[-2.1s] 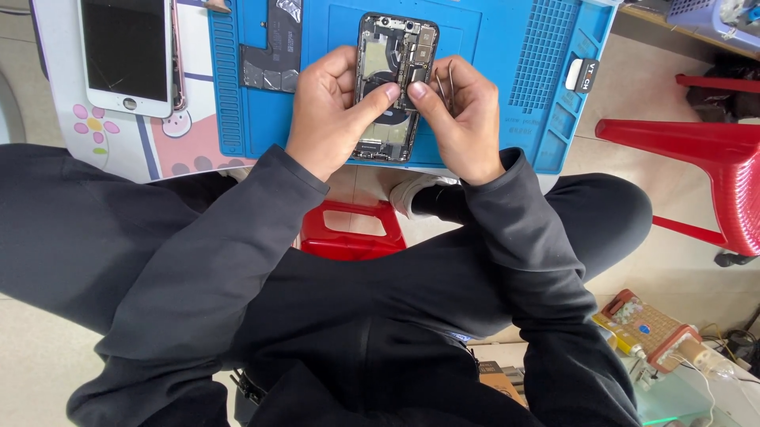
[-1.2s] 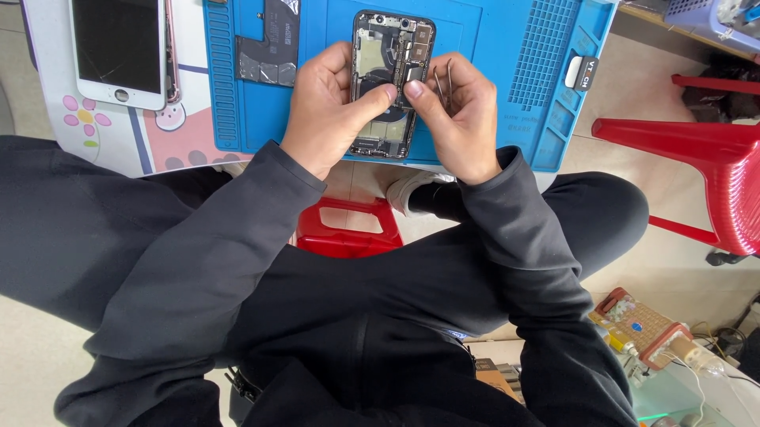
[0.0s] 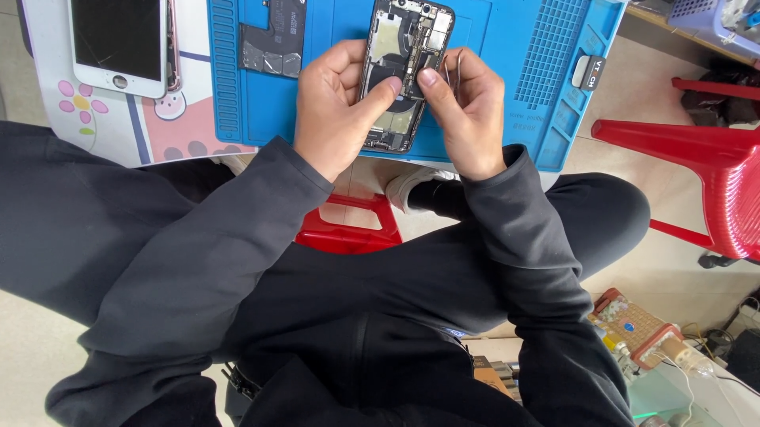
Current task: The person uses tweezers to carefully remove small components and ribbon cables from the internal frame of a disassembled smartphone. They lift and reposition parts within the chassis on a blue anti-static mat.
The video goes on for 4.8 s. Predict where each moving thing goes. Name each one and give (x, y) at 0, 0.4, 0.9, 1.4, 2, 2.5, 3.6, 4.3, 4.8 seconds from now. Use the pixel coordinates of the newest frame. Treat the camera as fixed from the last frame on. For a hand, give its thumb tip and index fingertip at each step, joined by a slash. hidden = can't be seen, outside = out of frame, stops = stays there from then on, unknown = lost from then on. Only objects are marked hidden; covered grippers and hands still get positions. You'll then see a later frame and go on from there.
open smartphone chassis: (403, 76) (406, 78) (413, 76) (428, 89) (419, 87) (423, 94) (409, 150) (413, 178) (410, 151)
curved metal tweezers: (455, 78) (456, 76) (456, 82) (472, 100) (468, 99) (467, 103) (489, 120) (504, 128) (523, 113)
small dual camera module: (442, 23) (447, 26) (456, 42) hidden hidden hidden (456, 94) (468, 122) hidden
left hand: (402, 81)/(396, 49) (405, 83)/(401, 47) (393, 66)/(406, 56) (412, 86)/(428, 62) (409, 86)/(415, 68) (414, 94)/(423, 68) (425, 112)/(431, 94) (430, 135)/(435, 119) (420, 119)/(432, 100)
right hand: (425, 72)/(428, 82) (423, 74)/(424, 69) (420, 75)/(420, 46) (434, 89)/(444, 59) (426, 91)/(429, 64) (428, 93)/(434, 74) (436, 113)/(441, 95) (452, 131)/(452, 136) (517, 102)/(511, 100)

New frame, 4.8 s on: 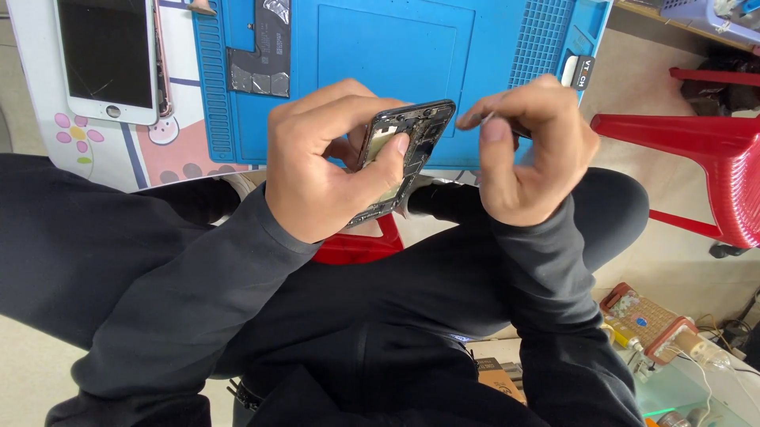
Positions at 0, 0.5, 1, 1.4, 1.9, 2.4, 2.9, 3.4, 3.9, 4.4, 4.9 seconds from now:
open smartphone chassis: (395, 166) (390, 168) (398, 144) (393, 149) (371, 181) (366, 185) (370, 187) (373, 179) (377, 151) (375, 141) (373, 135)
curved metal tweezers: (505, 123) (448, 122) (444, 133) (441, 141) (437, 151) (438, 148) (440, 156) (449, 148) (494, 111) (462, 84) (463, 92)
small dual camera module: hidden hidden hidden hidden (426, 150) (424, 153) (423, 136) (422, 118) (420, 99) (421, 98) hidden
left hand: (403, 135)/(414, 116) (400, 129)/(407, 131) (405, 137)/(423, 124) (399, 139)/(423, 131) (399, 145)/(389, 163) (397, 150)/(389, 162) (401, 158)/(389, 168) (400, 147)/(371, 169) (390, 110)/(394, 97) (387, 102)/(393, 99) (384, 95)/(390, 82)
right hand: (497, 113)/(493, 111) (456, 109)/(461, 107) (463, 122)/(452, 122) (455, 127)/(446, 133) (437, 148)/(436, 143) (439, 139)/(442, 145) (447, 156)/(452, 162) (448, 149)/(455, 145) (449, 90)/(451, 81) (430, 102)/(423, 110) (422, 98)/(421, 85)

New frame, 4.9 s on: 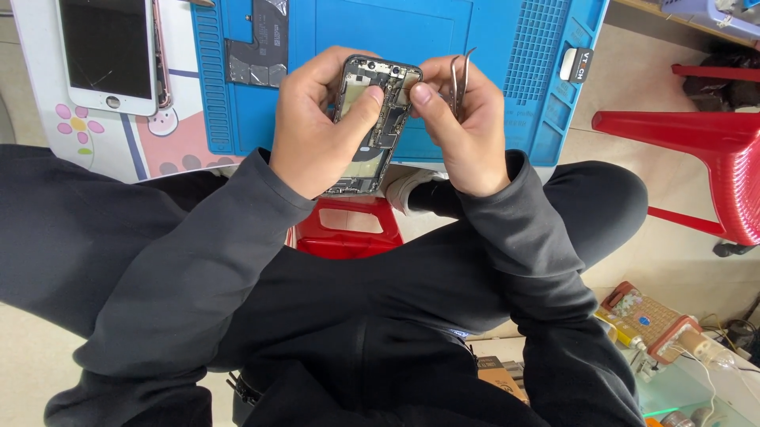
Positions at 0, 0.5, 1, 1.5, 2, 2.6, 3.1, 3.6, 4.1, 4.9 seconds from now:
open smartphone chassis: (369, 127) (370, 122) (366, 130) (367, 134) (367, 136) (386, 84) (408, 97) (406, 72) (390, 73) (390, 73)
curved metal tweezers: (458, 83) (413, 132) (407, 133) (405, 133) (408, 132) (440, 73) (458, 79) (447, 28) (403, 35) (387, 38)
small dual camera module: hidden hidden hidden hidden hidden (383, 21) (374, 32) (365, 43) hidden hidden
left hand: (379, 86)/(386, 73) (378, 90)/(392, 73) (384, 99)/(395, 101) (387, 106)/(393, 114) (389, 107)/(378, 127) (369, 61)/(356, 31) (381, 67)/(386, 54) (353, 66)/(341, 57) (377, 80)/(358, 35) (376, 80)/(356, 38)
right hand: (418, 90)/(416, 77) (422, 94)/(399, 83) (418, 92)/(405, 106) (416, 93)/(413, 109) (422, 95)/(419, 113) (415, 75)/(412, 86) (428, 82)/(422, 84) (410, 36)/(421, 34) (405, 27)/(407, 29) (416, 27)/(401, 43)

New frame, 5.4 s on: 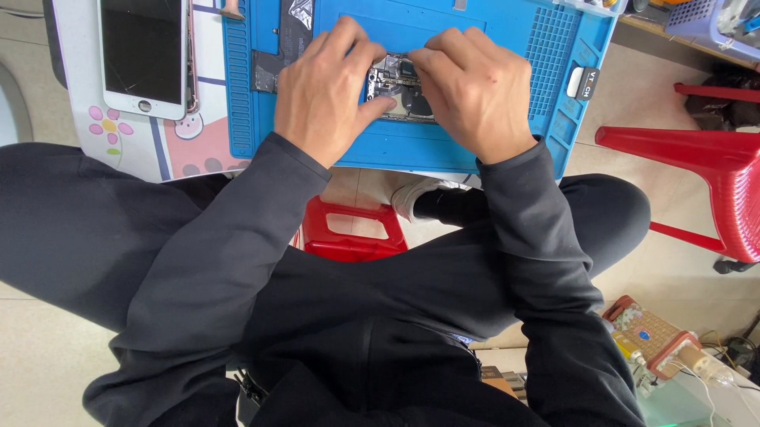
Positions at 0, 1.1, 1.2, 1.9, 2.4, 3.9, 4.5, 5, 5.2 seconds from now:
curved metal tweezers: hidden (435, 69) (438, 61) (432, 54) (520, 31) (526, 12) (510, 24) (531, 12) (515, 49)
small dual camera module: hidden (386, 64) (386, 64) (385, 62) (482, 23) (488, 2) stops
left hand: (393, 95)/(379, 52) (393, 95)/(371, 55) (392, 95)/(371, 54) (395, 97)/(371, 53) (401, 101)/(382, 39) (379, 108)/(387, 29) (378, 108)/(387, 30) (380, 108)/(394, 29) (381, 104)/(402, 32)
right hand: (413, 56)/(415, 54) (426, 66)/(421, 61) (423, 59)/(429, 44) (397, 64)/(406, 71) (489, 26)/(492, 26) (494, 8)/outside (489, 13)/outside (511, 3)/(519, 1) (485, 40)/(487, 38)

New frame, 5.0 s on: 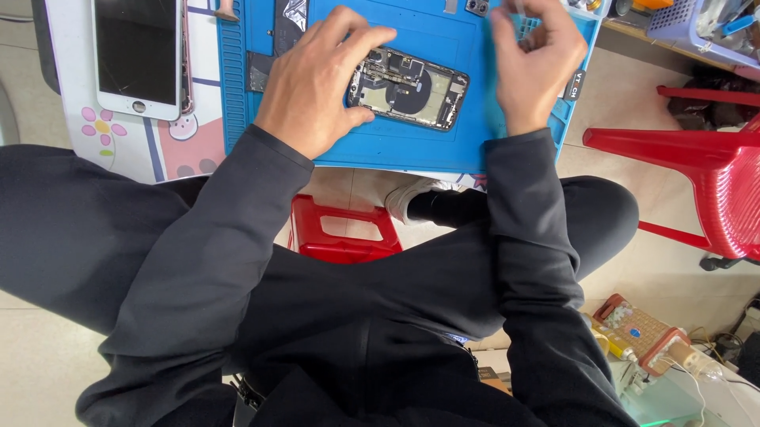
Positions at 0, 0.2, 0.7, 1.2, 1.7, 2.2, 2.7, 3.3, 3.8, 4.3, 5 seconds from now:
curved metal tweezers: (518, 17) (504, 52) (475, 74) (472, 72) (471, 70) (470, 70) (470, 72) (469, 72) (471, 76) (466, 75) (464, 72)
left hand: (374, 110)/(387, 32) (375, 106)/(395, 35) (388, 116)/(393, 36) (380, 62)/(376, 37) (376, 67)/(370, 62) (365, 85)/(339, 37) (364, 81)/(358, 50) (362, 72)/(361, 31) (397, 87)/(400, 48) (397, 62)/(391, 51) (369, 51)/(376, 44)
right hand: (499, 8)/(507, 7) (475, 43)/(476, 42) (441, 81)/(449, 75) (441, 81)/(448, 74) (439, 80)/(447, 74) (438, 80)/(446, 77) (438, 81)/(447, 77) (438, 82)/(448, 70) (436, 83)/(448, 72) (436, 81)/(446, 72) (432, 75)/(441, 63)

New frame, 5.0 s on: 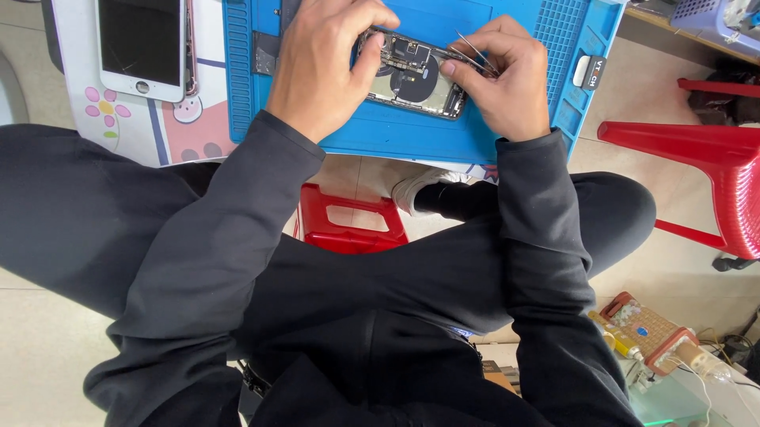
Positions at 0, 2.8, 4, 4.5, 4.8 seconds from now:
curved metal tweezers: (477, 57) (538, 59) stops
left hand: (377, 33)/(384, 25) (385, 102)/(393, 46) stops

